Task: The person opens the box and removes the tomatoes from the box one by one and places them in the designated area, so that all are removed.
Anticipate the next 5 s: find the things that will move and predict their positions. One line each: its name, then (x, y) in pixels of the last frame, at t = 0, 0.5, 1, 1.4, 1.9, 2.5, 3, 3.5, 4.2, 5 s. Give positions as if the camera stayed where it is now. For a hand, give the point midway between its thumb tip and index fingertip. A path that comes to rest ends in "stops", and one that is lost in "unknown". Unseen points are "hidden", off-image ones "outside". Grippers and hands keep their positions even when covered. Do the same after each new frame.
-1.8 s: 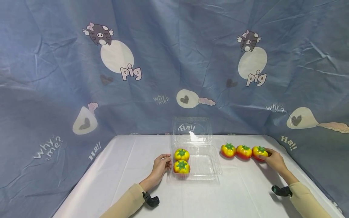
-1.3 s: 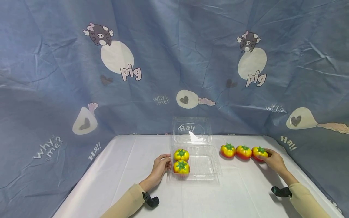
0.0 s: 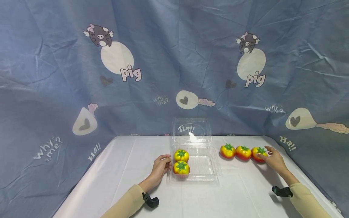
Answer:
right hand: (257, 151) (257, 149) (255, 146) (249, 143) (243, 143) (233, 145) (226, 147) (217, 149) (204, 154) (194, 158)

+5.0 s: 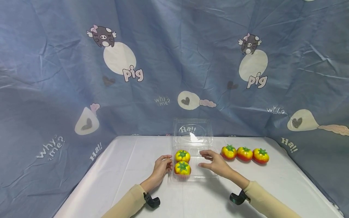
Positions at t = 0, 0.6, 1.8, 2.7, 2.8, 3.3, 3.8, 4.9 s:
yellow-red toy tomato: (183, 169) (183, 169) (183, 169) (182, 169) (182, 169) (183, 168) (185, 168) (191, 163)
right hand: (196, 159) (189, 162) (183, 166) (181, 168) (181, 168) (181, 168) (183, 166) (188, 161)

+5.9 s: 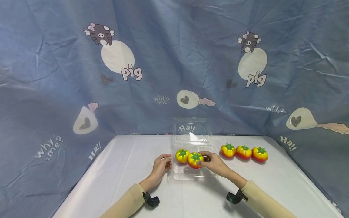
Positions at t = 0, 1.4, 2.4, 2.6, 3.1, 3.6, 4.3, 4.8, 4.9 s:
yellow-red toy tomato: (196, 160) (216, 156) (235, 159) (239, 161) (249, 164) (256, 165) (262, 166) stops
right hand: (194, 158) (216, 154) (235, 157) (239, 159) (250, 163) (256, 164) (263, 163) stops

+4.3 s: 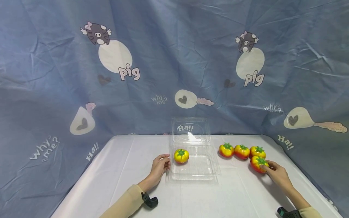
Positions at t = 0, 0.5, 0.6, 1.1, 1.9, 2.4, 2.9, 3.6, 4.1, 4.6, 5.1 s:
right hand: (261, 162) (263, 163) (262, 163) (263, 163) (263, 163) (263, 161) (261, 160) (260, 157) (255, 154) (242, 150) (227, 149)

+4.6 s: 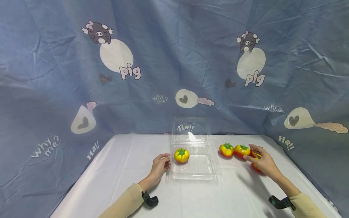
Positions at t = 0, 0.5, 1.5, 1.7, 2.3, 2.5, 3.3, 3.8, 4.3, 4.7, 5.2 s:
right hand: (243, 150) (228, 148) (202, 148) (198, 147) (188, 151) (186, 151) (182, 152) (181, 153) stops

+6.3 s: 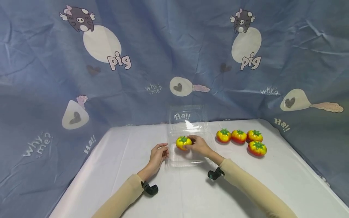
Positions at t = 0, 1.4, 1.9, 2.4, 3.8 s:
yellow-red toy tomato: (184, 143) (196, 140) (201, 140) (215, 137) (261, 135)
right hand: (182, 142) (194, 138) (199, 138) (213, 137) (260, 133)

